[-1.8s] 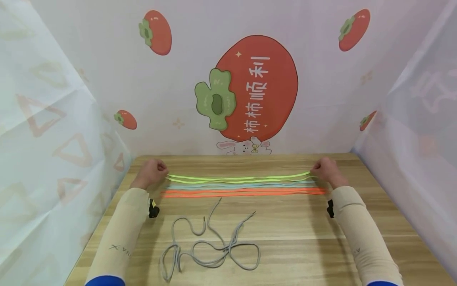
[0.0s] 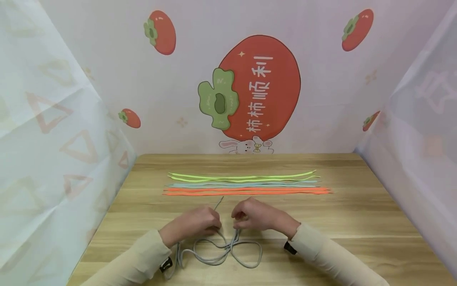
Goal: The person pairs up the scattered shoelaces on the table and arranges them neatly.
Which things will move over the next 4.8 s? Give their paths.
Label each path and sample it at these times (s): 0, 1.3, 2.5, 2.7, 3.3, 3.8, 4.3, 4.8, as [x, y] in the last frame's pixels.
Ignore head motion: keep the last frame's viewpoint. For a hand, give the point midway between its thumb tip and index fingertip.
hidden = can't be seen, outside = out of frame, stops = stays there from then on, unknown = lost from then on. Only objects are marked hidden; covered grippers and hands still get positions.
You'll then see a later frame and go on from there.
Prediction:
gray shoelace: [231, 245] [242, 242] [283, 224] [285, 223] [291, 217] [286, 206] [276, 201] [270, 201]
left hand: [213, 234] [211, 215] [187, 213] [186, 209] [181, 205] [171, 201] [161, 202] [151, 201]
right hand: [229, 223] [237, 232] [276, 225] [280, 224] [295, 222] [307, 213] [315, 208] [323, 205]

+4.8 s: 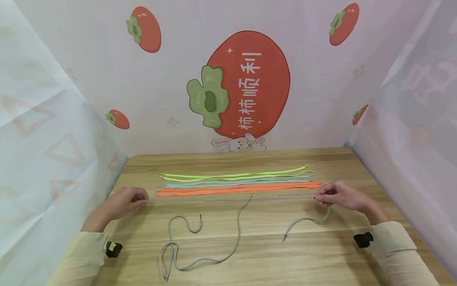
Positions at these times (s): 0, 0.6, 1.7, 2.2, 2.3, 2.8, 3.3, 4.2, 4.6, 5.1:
gray shoelace: [264, 198] [255, 198] [243, 190] [241, 192] stops
left hand: [142, 204] [134, 203] [129, 199] [128, 201] [129, 202] [131, 203] [131, 205] [170, 211] [194, 237] [207, 263]
right hand: [315, 200] [327, 200] [348, 184] [342, 186] [341, 187] [340, 191] [341, 188] [300, 192] [268, 211] [241, 237]

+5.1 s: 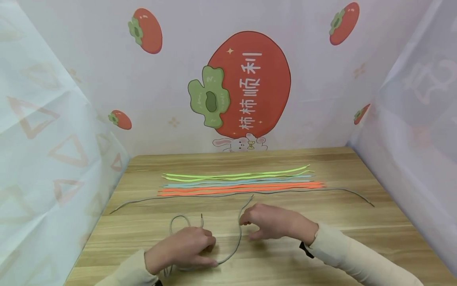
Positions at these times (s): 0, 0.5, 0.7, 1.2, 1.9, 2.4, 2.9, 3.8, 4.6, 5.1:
gray shoelace: [179, 265] [186, 263] [188, 261] [191, 255] [192, 257] [187, 257] [183, 253] [188, 244] [199, 227] [211, 213]
left hand: [208, 262] [213, 265] [219, 258] [224, 248] [221, 254] [213, 255] [206, 254] [193, 247] [178, 240] [161, 227]
right hand: [242, 236] [226, 254] [222, 254] [222, 248] [233, 249] [244, 247] [253, 242] [272, 231] [289, 215] [294, 207]

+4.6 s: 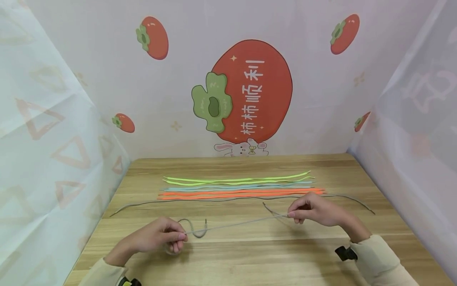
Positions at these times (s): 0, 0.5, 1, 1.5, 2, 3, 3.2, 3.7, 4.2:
gray shoelace: [200, 230] [212, 217] [220, 207] [221, 204] [223, 203] [231, 200] [234, 200] stops
left hand: [179, 243] [162, 229] [142, 221] [127, 217] [119, 214] [112, 213] [112, 212] [108, 211] [108, 213]
right hand: [290, 220] [295, 212] [302, 206] [308, 203] [319, 199] [343, 193] [348, 193] [357, 191] [356, 194]

